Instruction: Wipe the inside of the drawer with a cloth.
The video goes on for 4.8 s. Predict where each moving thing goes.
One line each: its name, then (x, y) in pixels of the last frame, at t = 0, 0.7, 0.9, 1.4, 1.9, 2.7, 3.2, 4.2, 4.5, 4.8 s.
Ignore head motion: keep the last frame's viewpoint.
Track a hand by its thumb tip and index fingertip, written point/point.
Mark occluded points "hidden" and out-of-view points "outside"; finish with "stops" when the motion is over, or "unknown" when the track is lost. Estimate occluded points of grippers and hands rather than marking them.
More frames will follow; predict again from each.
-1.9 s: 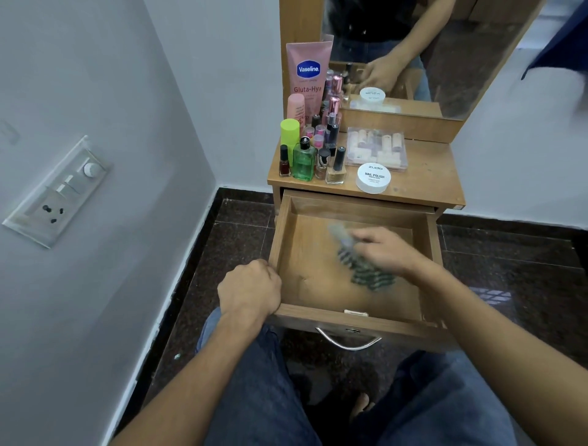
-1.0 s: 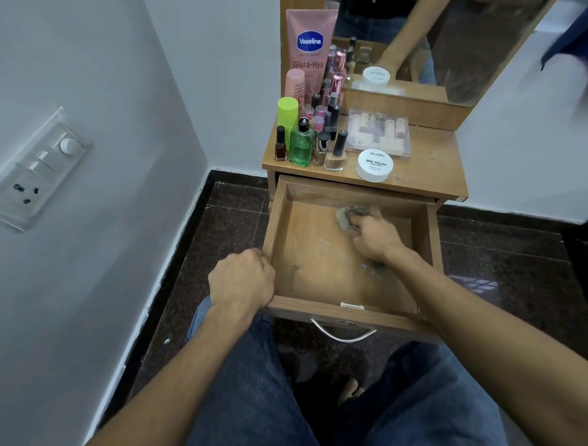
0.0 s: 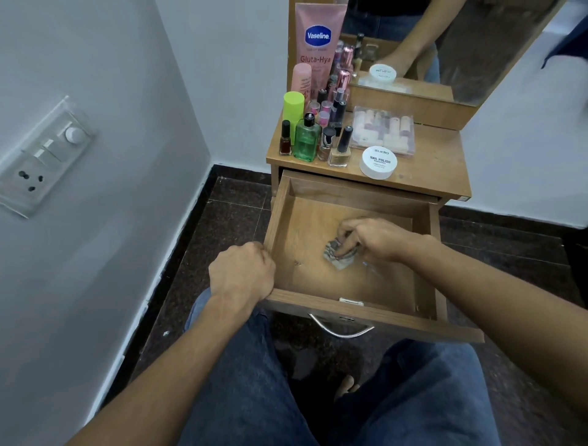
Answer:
green checked cloth: (340, 254) (377, 275) (374, 284) (368, 282) (330, 247) (298, 219) (298, 230) (334, 286) (390, 295) (408, 301)
right hand: (362, 258)/(335, 258) (395, 274)/(370, 278) (389, 283)/(369, 284) (365, 281)/(357, 274) (329, 233)/(331, 225) (291, 212)/(297, 210) (297, 237)/(289, 233) (328, 289)/(304, 280) (378, 297)/(353, 307) (409, 286)/(406, 305)

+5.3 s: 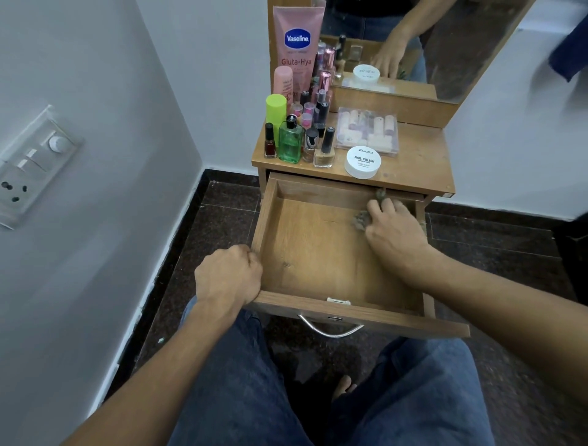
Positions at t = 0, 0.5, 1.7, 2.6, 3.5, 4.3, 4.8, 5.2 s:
green checked cloth: (367, 216) (379, 220) (300, 193) (345, 219) (385, 297) (391, 243) (395, 209) (415, 240)
right hand: (376, 230)/(373, 219) (381, 237)/(383, 227) (279, 205)/(287, 189) (341, 238)/(343, 237) (405, 293)/(406, 300) (488, 276)/(484, 271) (404, 226)/(397, 219) (385, 268)/(387, 258)

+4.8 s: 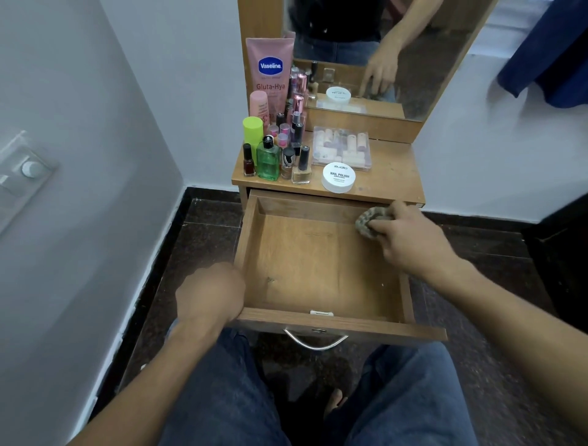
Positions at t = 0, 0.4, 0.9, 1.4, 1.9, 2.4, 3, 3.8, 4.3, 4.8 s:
green checked cloth: (371, 222) (390, 250) (392, 261) (490, 302) (353, 262) (397, 270) (381, 305) (374, 308) (404, 273) (441, 272)
right hand: (380, 237)/(374, 231) (366, 278)/(367, 268) (370, 301)/(369, 285) (488, 309)/(481, 292) (360, 273)/(360, 265) (361, 280)/(367, 275) (382, 295)/(377, 286) (376, 301)/(372, 295) (373, 298)/(379, 283) (423, 258)/(421, 257)

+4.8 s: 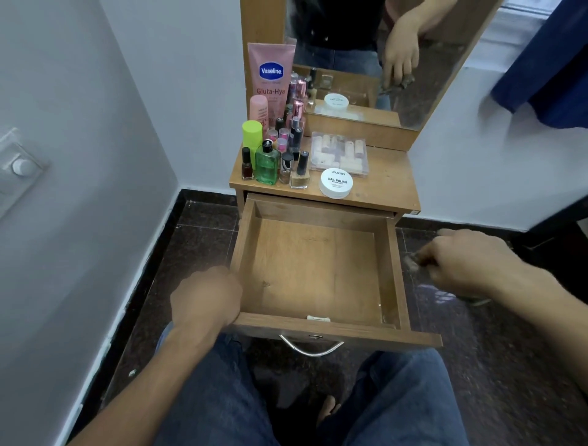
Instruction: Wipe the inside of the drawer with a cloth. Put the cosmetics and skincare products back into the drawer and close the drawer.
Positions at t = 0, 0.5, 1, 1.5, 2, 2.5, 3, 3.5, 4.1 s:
green checked cloth: (441, 279) (415, 211) (388, 143) (390, 137) (409, 157) stops
clear plastic box of cosmetics: (338, 154) (338, 154) (338, 154) (338, 154) (338, 154) (338, 152) (339, 145) (372, 133) (364, 245)
left hand: (225, 271)/(230, 280) (225, 270)/(230, 281) (226, 268)/(231, 280) (226, 268)/(230, 279) (224, 268)/(229, 281) (226, 268)/(230, 280) (226, 267)/(230, 281) (228, 268)/(230, 282) (320, 264)/(324, 240)
right hand: (418, 264)/(417, 263) (412, 190)/(404, 188) (381, 149)/(384, 155) (379, 145)/(385, 144) (338, 149)/(364, 155) (329, 157)/(365, 152) (340, 144)/(366, 144) (390, 130)/(394, 143) (374, 240)/(374, 256)

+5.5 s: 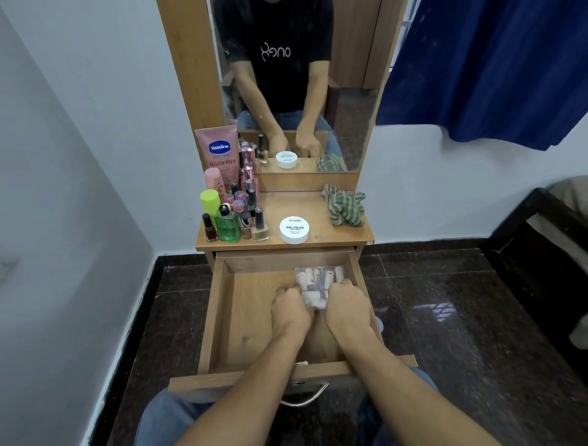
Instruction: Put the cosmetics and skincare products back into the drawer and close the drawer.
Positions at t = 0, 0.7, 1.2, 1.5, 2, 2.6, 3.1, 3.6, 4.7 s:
clear plastic box of cosmetics: (321, 285) (305, 292) stops
round white jar: (294, 229) (293, 228) (290, 243) (276, 281) (274, 285) stops
square beige nail polish bottle: (260, 228) (260, 228) (260, 228) (260, 228) (260, 228) (260, 228) (258, 228) (244, 322) (231, 355)
left hand: (310, 302)/(308, 293) (284, 298)/(281, 283) (269, 296)/(271, 285) (249, 298)/(255, 286) (269, 302)/(281, 292) (256, 301)/(257, 284) (245, 294)/(249, 281) (202, 313)/(220, 296) (209, 310)/(221, 300)
right hand: (338, 296)/(334, 290) (289, 230)/(300, 217) (279, 254)/(292, 238) (267, 294)/(282, 277) (272, 291)/(285, 278) (272, 236)/(280, 226) (253, 221)/(255, 218) (237, 317)/(244, 318) (223, 320)/(232, 315)

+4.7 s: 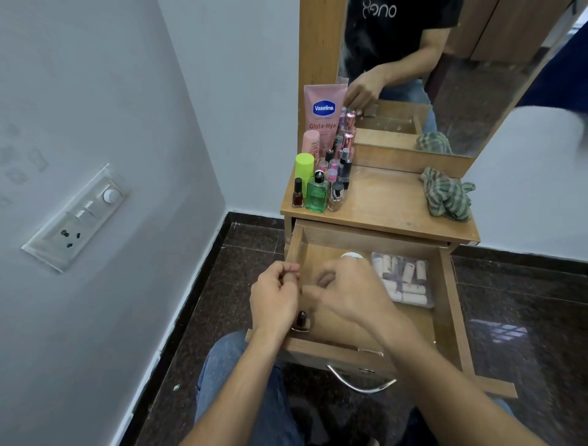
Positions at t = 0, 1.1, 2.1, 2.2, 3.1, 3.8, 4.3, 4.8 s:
round brownish nail polish bottle: (336, 198) (345, 203) (321, 325) stops
small clear bottle with black cap: hidden hidden (342, 191) (342, 191) (345, 194) (300, 302) stops
left hand: (288, 274)/(301, 268) (302, 253)/(308, 247) (313, 291)/(320, 285) (313, 291)/(320, 285) (297, 284)/(316, 277) (281, 284)/(304, 270) stops
right hand: (303, 288)/(311, 286) (343, 204)/(347, 200) (318, 336)/(324, 319) (316, 332)/(326, 314) (347, 192)/(350, 189) (303, 303)/(304, 297) (300, 308)/(303, 297) (352, 163)/(357, 155)

